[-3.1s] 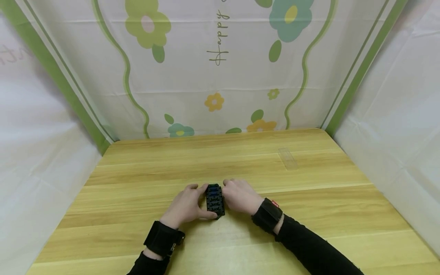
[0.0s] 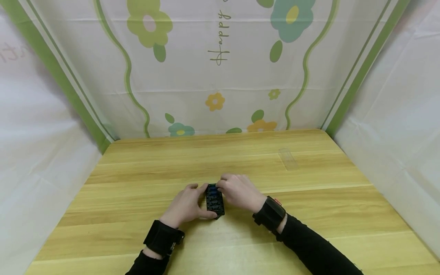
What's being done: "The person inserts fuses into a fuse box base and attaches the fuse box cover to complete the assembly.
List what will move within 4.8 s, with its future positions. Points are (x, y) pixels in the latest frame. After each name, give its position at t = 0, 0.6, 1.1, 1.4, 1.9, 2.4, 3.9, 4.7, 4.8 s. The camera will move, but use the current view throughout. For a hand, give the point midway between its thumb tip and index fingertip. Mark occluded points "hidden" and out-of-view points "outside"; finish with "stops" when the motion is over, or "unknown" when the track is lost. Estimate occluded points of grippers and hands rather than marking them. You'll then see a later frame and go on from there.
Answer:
right hand: (219, 190) (217, 192) (215, 193) (214, 193) (212, 197) (212, 199) (212, 202) stops

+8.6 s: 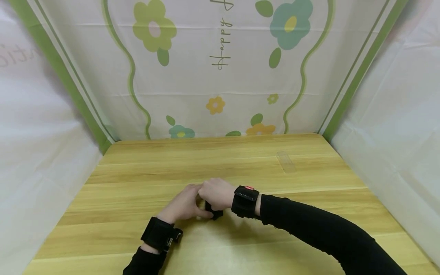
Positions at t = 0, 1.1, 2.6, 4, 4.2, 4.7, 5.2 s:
left hand: (215, 206) (212, 200) (212, 204) (212, 205) (213, 202) (211, 199) (210, 199)
right hand: (210, 204) (216, 199) (214, 193) (212, 198) (213, 199) (216, 198) (216, 196)

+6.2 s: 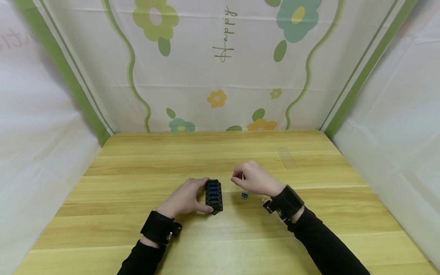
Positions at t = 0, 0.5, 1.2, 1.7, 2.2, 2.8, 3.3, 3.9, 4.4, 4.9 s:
right hand: (232, 183) (247, 180) (249, 185) (250, 188) (248, 191) (244, 197) stops

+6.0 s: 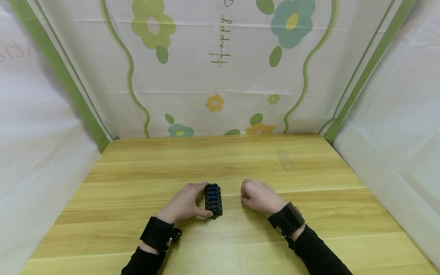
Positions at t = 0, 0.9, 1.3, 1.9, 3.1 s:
right hand: (244, 201) (239, 194) (239, 194) (239, 190) (232, 195)

